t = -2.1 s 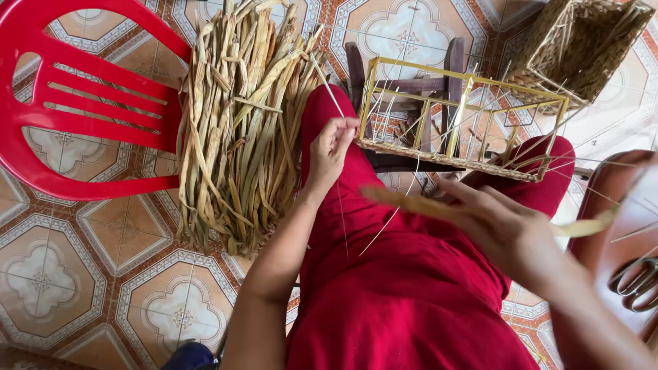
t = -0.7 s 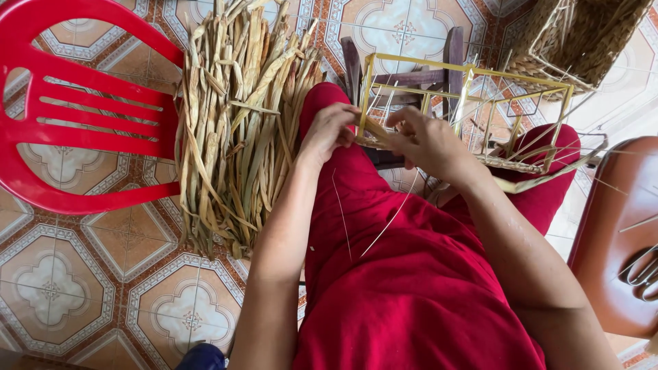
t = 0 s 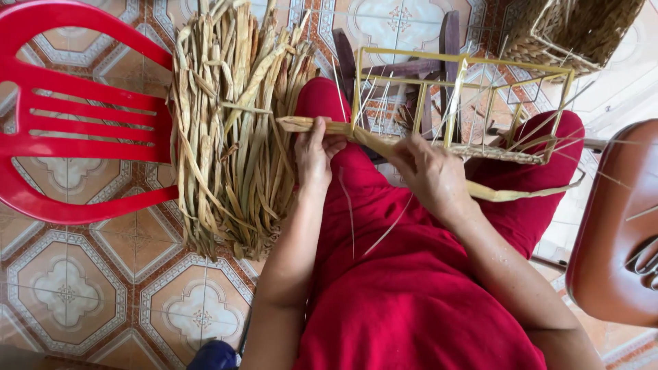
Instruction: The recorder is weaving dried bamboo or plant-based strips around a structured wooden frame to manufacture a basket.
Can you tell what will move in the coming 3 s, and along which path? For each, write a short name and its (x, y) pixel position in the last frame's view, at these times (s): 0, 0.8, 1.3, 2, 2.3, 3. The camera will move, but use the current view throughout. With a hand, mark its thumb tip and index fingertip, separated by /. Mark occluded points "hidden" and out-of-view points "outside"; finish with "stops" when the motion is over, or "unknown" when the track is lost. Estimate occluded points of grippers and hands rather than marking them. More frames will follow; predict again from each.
gold wire basket frame: (461, 106) (474, 115) (459, 115) (462, 110) (459, 119) (455, 118)
dried plant strip: (437, 175) (469, 202) (424, 180) (454, 196) (447, 200) (484, 219)
left hand: (321, 120)/(329, 121) (382, 151)/(388, 136) (330, 127)/(338, 126) (390, 159)/(396, 142) (364, 150)/(364, 132) (341, 146)/(345, 139)
right hand: (392, 158)/(402, 150) (417, 182)/(425, 147) (410, 184)/(416, 173) (411, 186)/(426, 152) (432, 171)/(431, 161) (355, 142)/(354, 139)

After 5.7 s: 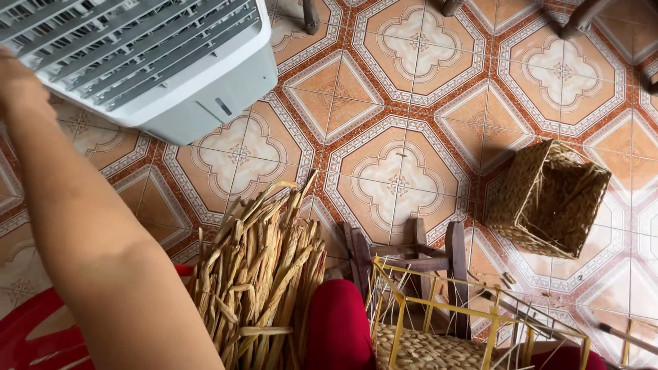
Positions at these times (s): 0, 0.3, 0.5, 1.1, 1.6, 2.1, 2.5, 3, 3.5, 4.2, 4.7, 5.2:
gold wire basket frame: (468, 324) (468, 324) (468, 324) (461, 239) (463, 244) (468, 255) (469, 250) (469, 266) (475, 269) (473, 269) (470, 275) (467, 267)
dried plant strip: hidden outside (427, 366) (436, 344) (445, 362) (481, 308) (475, 284) (459, 346) (456, 348) (449, 340) (422, 359) (430, 348)

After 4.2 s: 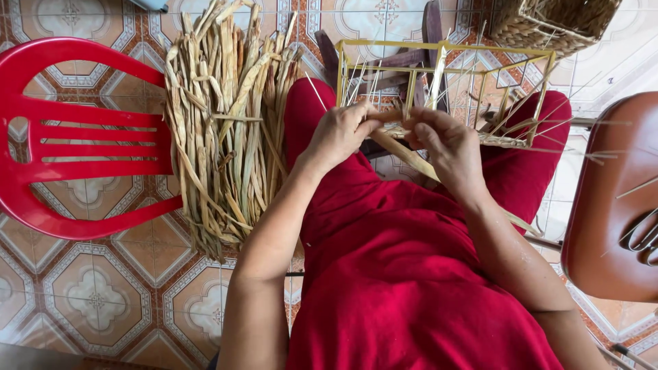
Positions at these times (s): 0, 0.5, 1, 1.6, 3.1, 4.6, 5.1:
gold wire basket frame: (442, 94) (441, 101) (438, 96) (449, 96) (427, 95) (447, 92) (437, 94)
dried plant strip: (427, 170) (404, 195) (412, 186) (417, 179) (375, 152) (435, 197) (425, 196)
dried plant strip: hidden hidden hidden hidden (251, 125) (517, 257) (513, 187)
left hand: (376, 125)/(372, 119) (368, 118)/(373, 110) (375, 133)/(367, 109) (399, 112)/(396, 110) (225, 175)/(233, 170) (395, 127)/(390, 119) (377, 134)/(372, 131)
right hand: (415, 132)/(409, 118) (390, 134)/(390, 121) (397, 129)/(408, 118) (418, 141)/(422, 135) (365, 179)/(353, 167) (581, 241)/(582, 221) (403, 137)/(407, 131)

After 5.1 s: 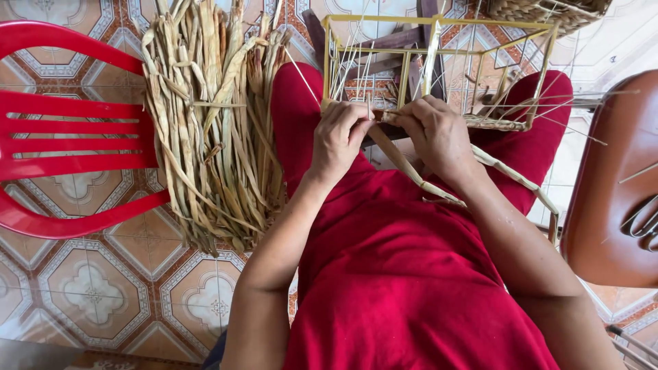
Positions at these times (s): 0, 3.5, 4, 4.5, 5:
dried plant strip: (514, 173) hidden outside stops
dried plant strip: hidden hidden (229, 59) (212, 55) (302, 67)
left hand: (371, 117)/(366, 114) (385, 106)/(379, 104) (226, 86)/(222, 86) (205, 76)/(201, 79) (267, 132)/(268, 130)

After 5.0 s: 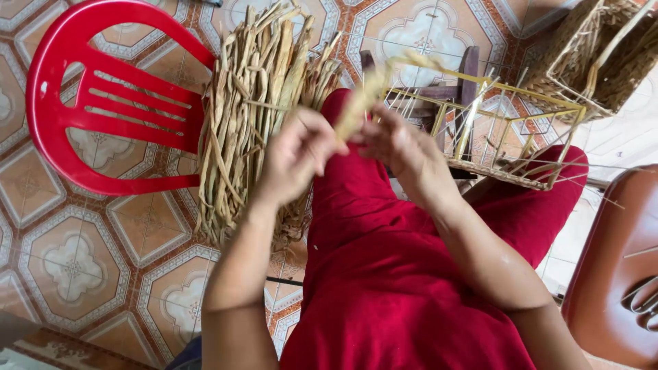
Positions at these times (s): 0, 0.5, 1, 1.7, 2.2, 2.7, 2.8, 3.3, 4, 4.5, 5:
dried plant strip: (445, 215) (445, 215) (449, 219) (442, 216) (426, 186) (434, 147) (427, 146) (498, 159) (505, 144) (464, 174) (467, 172)
dried plant strip: (372, 87) (488, 216) (559, 289) (555, 203) (559, 208) (561, 206) (560, 207) (559, 202) (455, 209) (469, 206) (459, 203)
left hand: (327, 133)/(326, 132) (413, 228)/(419, 217) (427, 147)/(428, 134) (405, 153)/(405, 148) (425, 136)/(418, 129) (427, 146)/(425, 140) (423, 143)/(420, 143) (428, 144)/(435, 139) (426, 139)/(427, 138) (441, 146)/(442, 147) (423, 141)/(421, 128)
right hand: (393, 135)/(371, 109) (610, 143)/(581, 133) unknown

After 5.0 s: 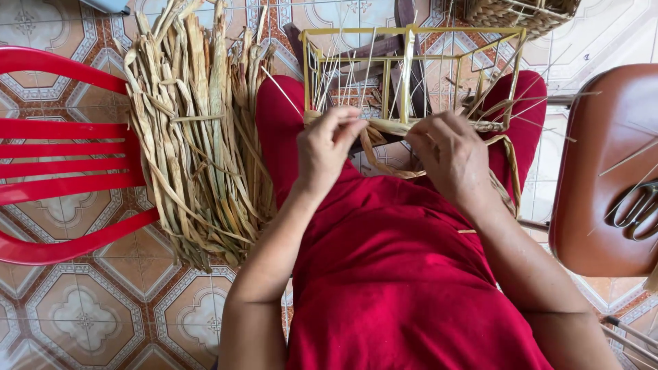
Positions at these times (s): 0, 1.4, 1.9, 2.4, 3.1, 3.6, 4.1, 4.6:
gold wire basket frame: (410, 79) (410, 82) (426, 79) (412, 83) stops
dried plant strip: (422, 134) (475, 150) (494, 155) (473, 154) (471, 155) (469, 158) (465, 151) (464, 152)
dried plant strip: (416, 174) (438, 196) (471, 187) (454, 189) (465, 183) (458, 178) (448, 180) (447, 179)
black-handled scissors: (633, 209) (633, 209) outside (649, 266) (404, 170) (397, 162) (552, 192) (638, 232)
left hand: (362, 119)/(354, 106) (380, 120)/(383, 114) (384, 124)/(383, 121) (370, 137)/(375, 123) (371, 117)/(372, 117) (360, 104)/(364, 104) (365, 103)/(365, 102) (369, 105)/(370, 99)
right hand: (406, 142)/(414, 133) (419, 204)/(420, 181) (647, 215)/outside outside (395, 194)/(414, 162) (383, 186)/(402, 152) (544, 187)/(556, 170) (651, 188)/(640, 189)

